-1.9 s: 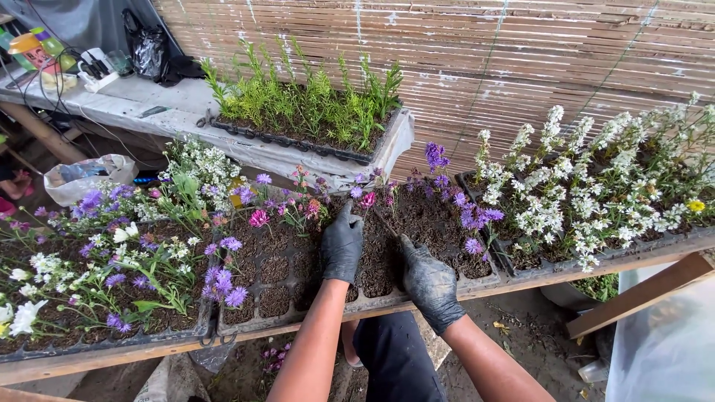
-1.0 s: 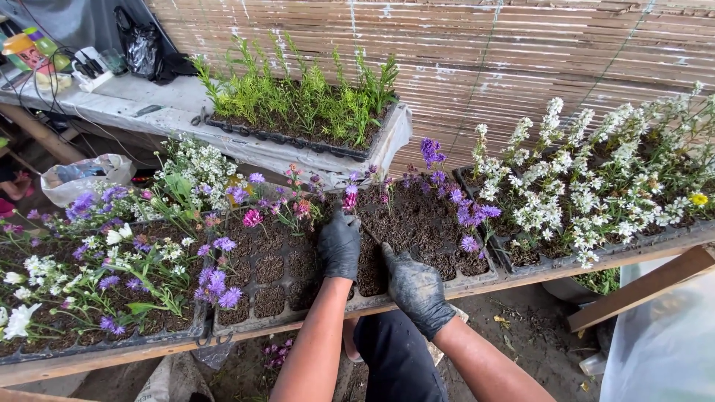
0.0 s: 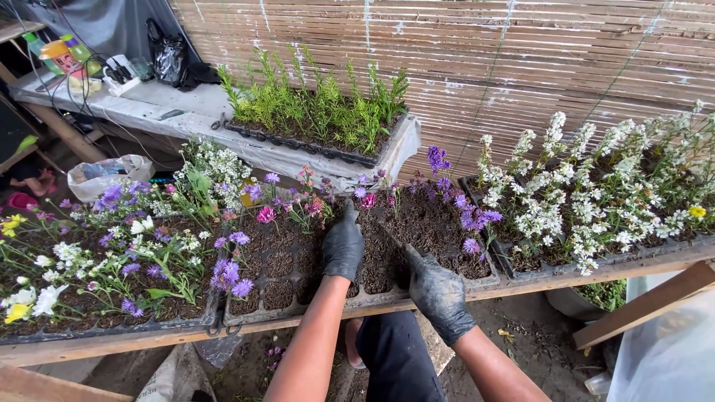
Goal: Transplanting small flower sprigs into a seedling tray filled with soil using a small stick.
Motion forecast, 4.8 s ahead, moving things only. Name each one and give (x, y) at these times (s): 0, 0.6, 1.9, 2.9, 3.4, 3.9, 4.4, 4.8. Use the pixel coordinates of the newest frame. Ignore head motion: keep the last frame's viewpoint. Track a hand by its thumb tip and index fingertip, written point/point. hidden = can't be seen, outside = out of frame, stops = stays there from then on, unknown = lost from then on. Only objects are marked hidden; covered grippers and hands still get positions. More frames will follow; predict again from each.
small thin stick: (391, 236) (380, 241) outside outside stops
magenta daisy sprig with yellow center: hidden hidden hidden hidden hidden hidden (293, 347) (194, 375)
left hand: (355, 227)/(351, 203) (358, 230)/(349, 209) (168, 379)/(166, 377) (131, 382)/(127, 377) (134, 375)/(130, 372) (143, 372)/(136, 368) (146, 373)/(141, 370) (170, 395)/(165, 399)
right hand: (414, 270)/(405, 249) (403, 277)/(392, 250) (310, 396)/(310, 389) outside (308, 377)/(314, 374) (304, 360)/(309, 357) (292, 356)/(294, 350) (200, 378)/(198, 369)

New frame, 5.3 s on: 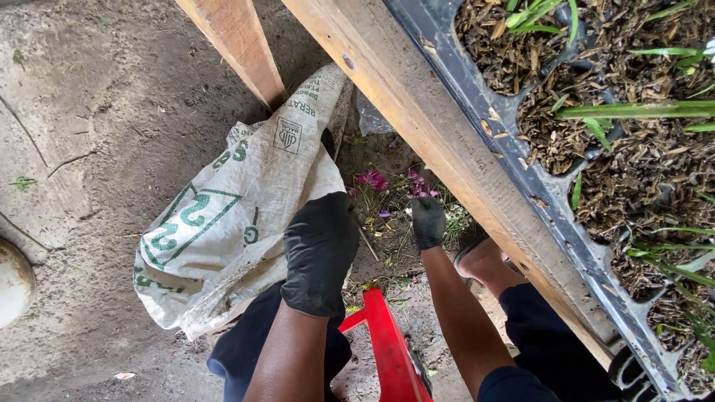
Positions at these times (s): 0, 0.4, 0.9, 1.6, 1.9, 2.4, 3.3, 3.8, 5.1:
magenta daisy sprig with yellow center: (372, 181) (389, 178) (396, 178) (387, 175) (394, 181) (393, 181) (373, 173) (385, 173) (392, 173)
left hand: (359, 208)/(356, 209) (358, 201)/(360, 204) (364, 202)/(364, 204) (360, 204)/(362, 205) (364, 207)/(362, 207) (362, 206)/(360, 206) (367, 211)/(357, 201) (391, 209)/(380, 194) (374, 200)/(370, 194)
right hand: (411, 200)/(414, 204) (396, 221)/(403, 227) (395, 208)/(403, 228) (406, 224)/(409, 226) (403, 224)/(406, 226) (402, 227)/(405, 230) (414, 223)/(416, 221) (432, 226)/(434, 224) (398, 218)/(400, 223)

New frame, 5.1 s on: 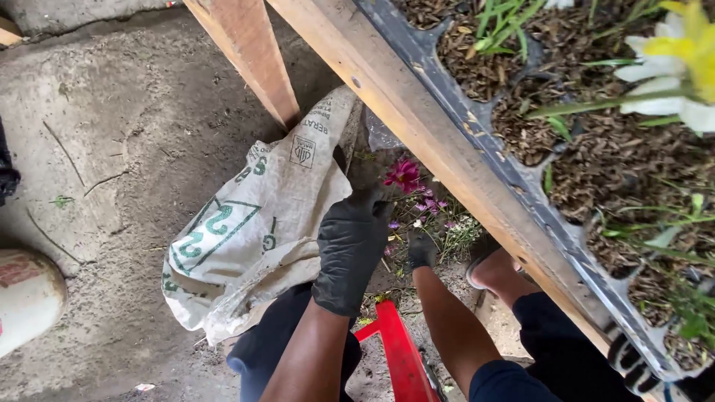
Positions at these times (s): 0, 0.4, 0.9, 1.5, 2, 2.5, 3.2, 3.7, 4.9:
magenta daisy sprig with yellow center: (402, 176) (396, 179) (386, 175) (390, 166) (448, 271) (526, 384) (582, 345) outside outside
deep pink flower sprig: hidden hidden hidden (463, 271) outside outside outside outside outside
left hand: (386, 201)/(382, 196) (379, 201)/(380, 194) (376, 200)/(374, 193) (384, 207)/(376, 195) (450, 343)/(443, 323) outside outside/(584, 396) outside outside
right hand: (409, 228)/(412, 233) (415, 208)/(424, 222) (418, 221)/(420, 221) (432, 277)/(437, 277) outside outside outside outside outside

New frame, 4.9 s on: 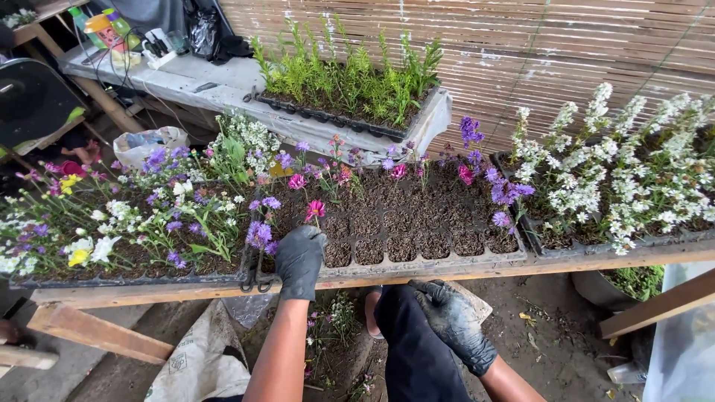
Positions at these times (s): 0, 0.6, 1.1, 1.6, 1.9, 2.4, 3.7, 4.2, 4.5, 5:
small thin stick: (308, 385) (308, 385) (308, 385) (310, 383) (311, 382) (313, 380) (484, 216) (475, 201) (472, 201) (467, 208)
left hand: (322, 235)/(323, 242) (247, 348)/(240, 358) (188, 361)/(188, 365) (189, 375)/(186, 379) (196, 381)/(193, 389) (193, 346)/(191, 356) (451, 198)/(446, 185) (452, 192)/(451, 177) (450, 193)/(450, 176) (458, 189)/(455, 173)
right hand: (418, 295)/(414, 283) (347, 348)/(345, 343) (340, 348)/(344, 343) outside outside (305, 387)/(307, 380) (491, 249)/(496, 225) (481, 236)/(482, 214) (479, 235)/(483, 210) (477, 248)/(482, 219)

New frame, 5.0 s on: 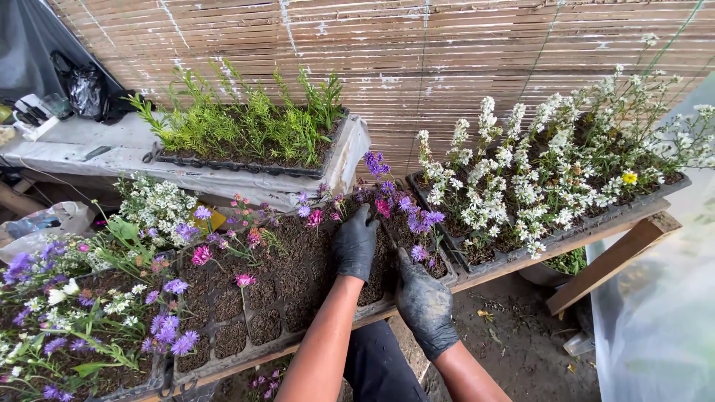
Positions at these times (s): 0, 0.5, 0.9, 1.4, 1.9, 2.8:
small thin stick: (390, 237) (397, 232) (386, 251) (390, 240) (394, 231) (377, 235)
deep pink flower sprig: (382, 208) (368, 204) (376, 206) stops

